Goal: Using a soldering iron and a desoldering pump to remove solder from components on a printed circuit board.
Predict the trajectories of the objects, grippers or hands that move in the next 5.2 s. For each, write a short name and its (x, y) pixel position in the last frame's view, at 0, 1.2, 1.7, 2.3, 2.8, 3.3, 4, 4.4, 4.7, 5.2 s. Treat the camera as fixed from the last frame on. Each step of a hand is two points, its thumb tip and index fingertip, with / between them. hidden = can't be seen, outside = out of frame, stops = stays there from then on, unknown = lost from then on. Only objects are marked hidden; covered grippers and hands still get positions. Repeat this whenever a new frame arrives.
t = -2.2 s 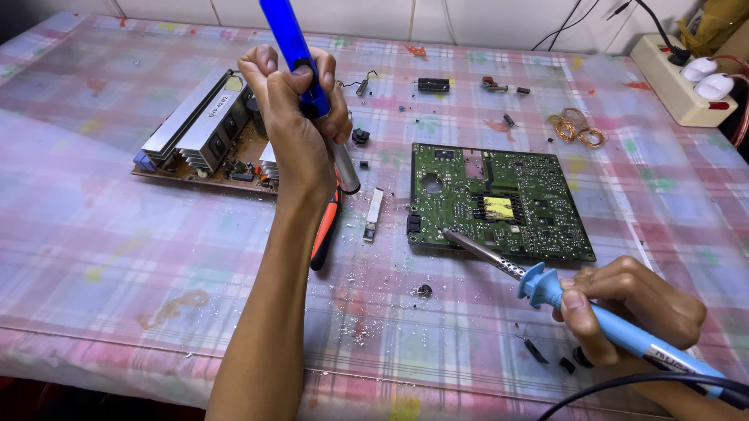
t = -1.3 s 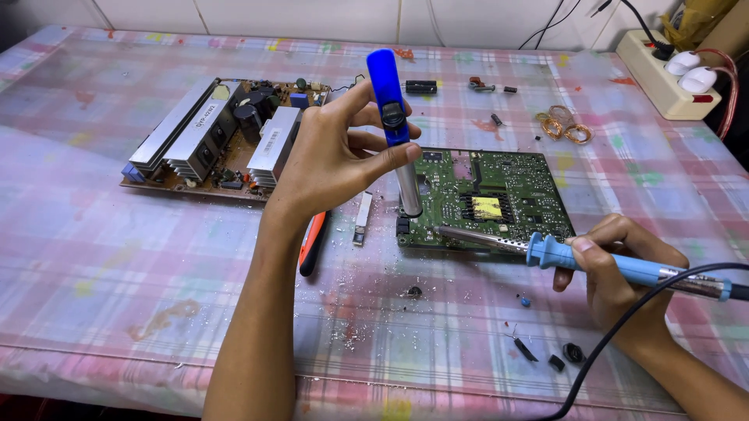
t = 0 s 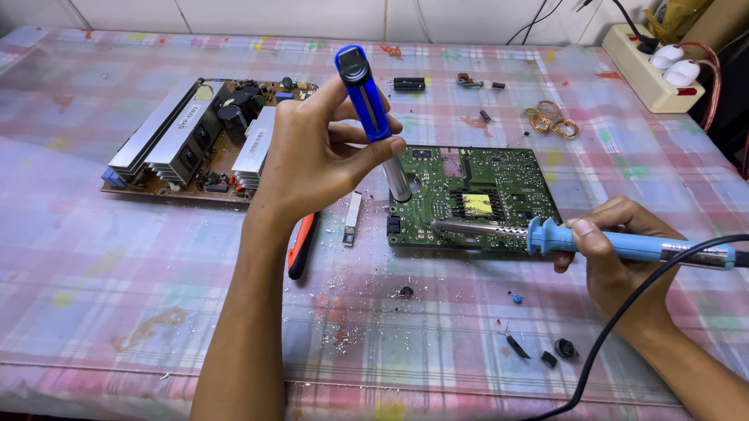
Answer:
blue desoldering pump: (378, 131) (374, 142) (366, 137) (371, 144) (377, 149) (369, 145) (325, 104) (300, 116) (316, 122) (318, 122)
light blue soldering iron: (573, 240) (565, 258) (551, 266) (544, 277) (548, 269) (551, 268) (548, 275) (542, 297) (552, 255) (552, 249)
left hand: (403, 144)/(382, 114) (399, 154)/(382, 123) (393, 151)/(372, 122) (397, 157)/(379, 128) (403, 163)/(386, 132) (397, 158)/(379, 125) (343, 84)/(339, 68) (235, 60)/(302, 126) (274, 56)/(318, 134) (305, 91)/(290, 96)
right hand: (577, 221)/(584, 241) (562, 238)/(567, 255) (550, 251)/(558, 261) (547, 260)/(556, 275) (548, 248)/(553, 268) (551, 249)/(553, 268) (549, 256)/(557, 275) (543, 278)/(551, 292) (557, 235)/(563, 261) (555, 231)/(564, 256)

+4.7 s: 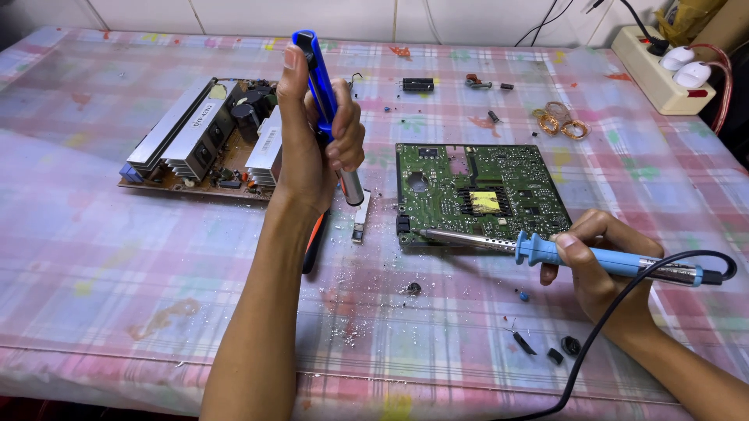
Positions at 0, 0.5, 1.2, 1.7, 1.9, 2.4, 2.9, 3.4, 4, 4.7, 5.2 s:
blue desoldering pump: (329, 119) (329, 120) (396, 120) (390, 131) (390, 133) (393, 136) (393, 136) (392, 137) (393, 135) (388, 131) (385, 130)
light blue soldering iron: (557, 253) (557, 247) (559, 236) (559, 230) (560, 234) (562, 242) (562, 241) (562, 240) (561, 235) (557, 211) (555, 201)
left hand: (291, 56)/(330, 131) (318, 90)/(304, 95) (420, 133)/(408, 76) (409, 144)/(393, 112) (410, 148)/(394, 111) (412, 152)/(397, 112) (411, 153)/(401, 113) (412, 152)/(399, 114) (409, 152)/(399, 112) (408, 147)/(394, 105) (406, 144)/(391, 105)
right hand: (563, 234)/(568, 259) (561, 229)/(569, 254) (558, 219)/(570, 239) (558, 213)/(568, 235) (563, 219)/(571, 237) (567, 225)/(570, 241) (564, 222)/(571, 247) (563, 222)/(573, 248) (565, 215)/(569, 236) (557, 198)/(561, 204) (555, 192)/(561, 200)

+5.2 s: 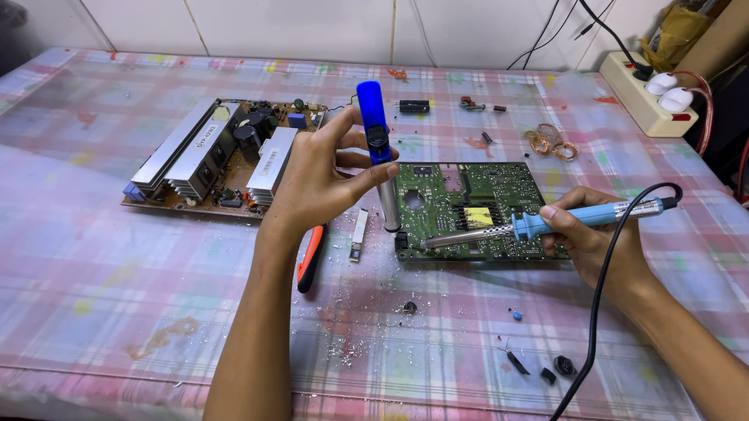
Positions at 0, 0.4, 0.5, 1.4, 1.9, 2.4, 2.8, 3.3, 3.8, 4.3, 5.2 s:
blue desoldering pump: (380, 157) (382, 154) (386, 159) (409, 179) (398, 157) (344, 117) (350, 120) (352, 121) (353, 124) (361, 129) (463, 199)
light blue soldering iron: (545, 222) (544, 223) (546, 223) (566, 210) (596, 184) (553, 214) (542, 219) (537, 220) (551, 217) (552, 216) (648, 178)
left hand: (401, 170)/(386, 133) (401, 168)/(382, 129) (406, 170)/(391, 127) (425, 197)/(410, 164) (420, 173)/(402, 135) (370, 117)/(330, 105) (375, 120)/(335, 109) (377, 122)/(335, 109) (377, 125)/(346, 102) (386, 131)/(355, 109) (482, 217)/(472, 177)
right hand: (545, 213)/(551, 221) (544, 208)/(557, 220) (546, 208)/(559, 221) (569, 196)/(578, 205) (604, 175)/(600, 171) (558, 204)/(555, 207) (551, 208)/(546, 212) (544, 210)/(541, 213) (563, 204)/(558, 208) (564, 203)/(559, 212) (660, 163)/(656, 173)

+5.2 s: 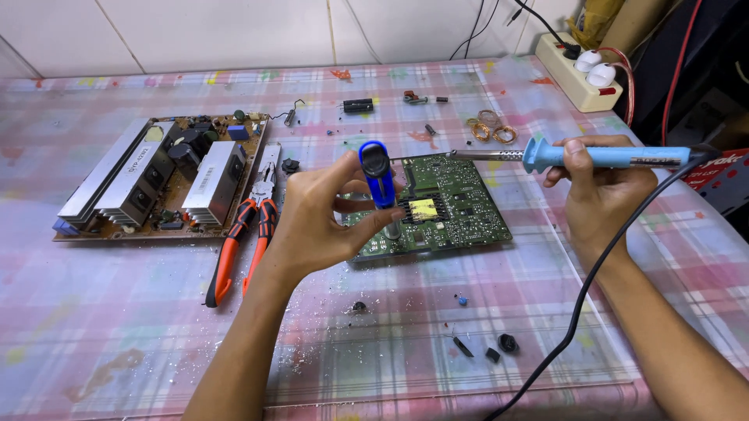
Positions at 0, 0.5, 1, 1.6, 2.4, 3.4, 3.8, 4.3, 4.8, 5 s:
blue desoldering pump: (384, 196) (459, 222) (429, 123) (327, 147) (339, 148) (362, 162) (350, 157) (378, 162) (394, 174) (373, 158)
light blue soldering iron: (564, 156) (579, 146) (609, 133) (545, 160) (567, 147) (512, 156) (487, 159) (555, 148) (546, 155) (552, 158)
green circuit board: (421, 203) (424, 200) (410, 184) (402, 180) (430, 191) (427, 196) (415, 192) (400, 179) stops
left hand: (405, 212)/(388, 175) (474, 244)/(461, 210) (448, 145)/(436, 106) (341, 163)/(327, 139) (359, 168)/(342, 128) (373, 173)/(365, 139) (362, 171)/(351, 132) (398, 179)/(378, 143) (409, 191)/(395, 156) (389, 172)/(372, 139)
right hand: (571, 140)/(571, 150) (590, 130)/(591, 141) (620, 114)/(619, 124) (552, 146)/(547, 155) (583, 133)/(574, 141) (512, 141)/(513, 145) (482, 154)/(484, 150) (566, 136)/(565, 140) (550, 152)/(552, 146) (563, 149)/(560, 149)

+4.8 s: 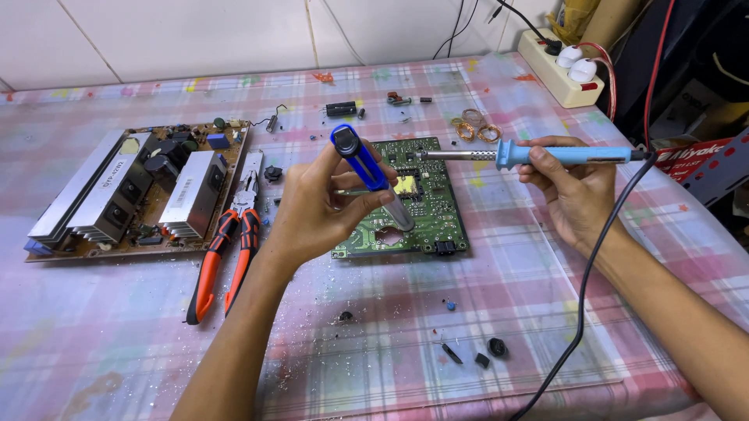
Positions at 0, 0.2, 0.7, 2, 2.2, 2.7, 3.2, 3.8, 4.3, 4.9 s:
blue desoldering pump: (374, 180) (353, 165) (325, 160) (353, 170) (359, 175) (367, 179) (368, 179) stops
light blue soldering iron: (529, 154) (535, 157) (473, 150) (540, 170) (536, 176) (533, 181) (534, 181) (536, 182) (536, 182) (541, 195)
left hand: (391, 197)/(374, 162) (369, 178)/(350, 145) (341, 171)/(326, 141) (372, 189)/(347, 157) (378, 194)/(354, 162) (385, 199)/(366, 164) (384, 200)/(365, 165) (387, 201)/(365, 168) stops
right hand: (533, 151)/(535, 145) (546, 147)/(543, 148) (470, 140)/(470, 136) (552, 150)/(549, 158) (547, 156)/(540, 167) (542, 160)/(537, 175) (543, 160)/(539, 176) (547, 160)/(542, 176) (546, 161)/(542, 177) (552, 172)/(548, 192)

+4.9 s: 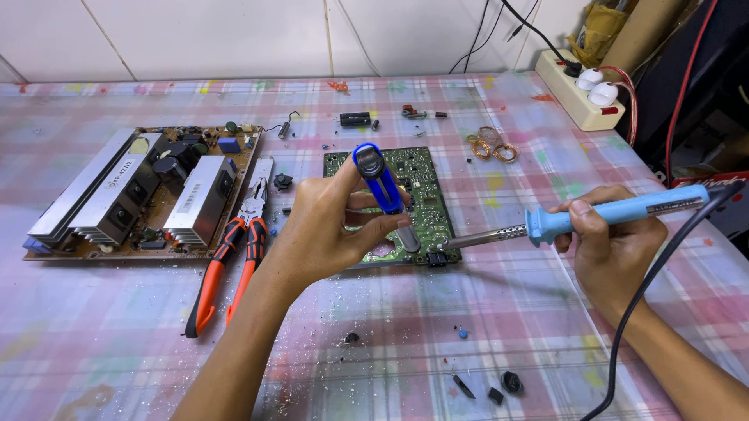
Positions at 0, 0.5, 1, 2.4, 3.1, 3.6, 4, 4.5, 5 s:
light blue soldering iron: (564, 222) (557, 235) (550, 268) (549, 268) (548, 271) (550, 260) (550, 252) (542, 256) (539, 254)
right hand: (578, 199)/(572, 219) (567, 214)/(565, 230) (555, 253)/(558, 259) (553, 258)/(558, 259) (554, 261)/(557, 260) (556, 239)/(559, 253) (553, 235)/(554, 246) (539, 238)/(546, 255) (533, 237)/(542, 253)

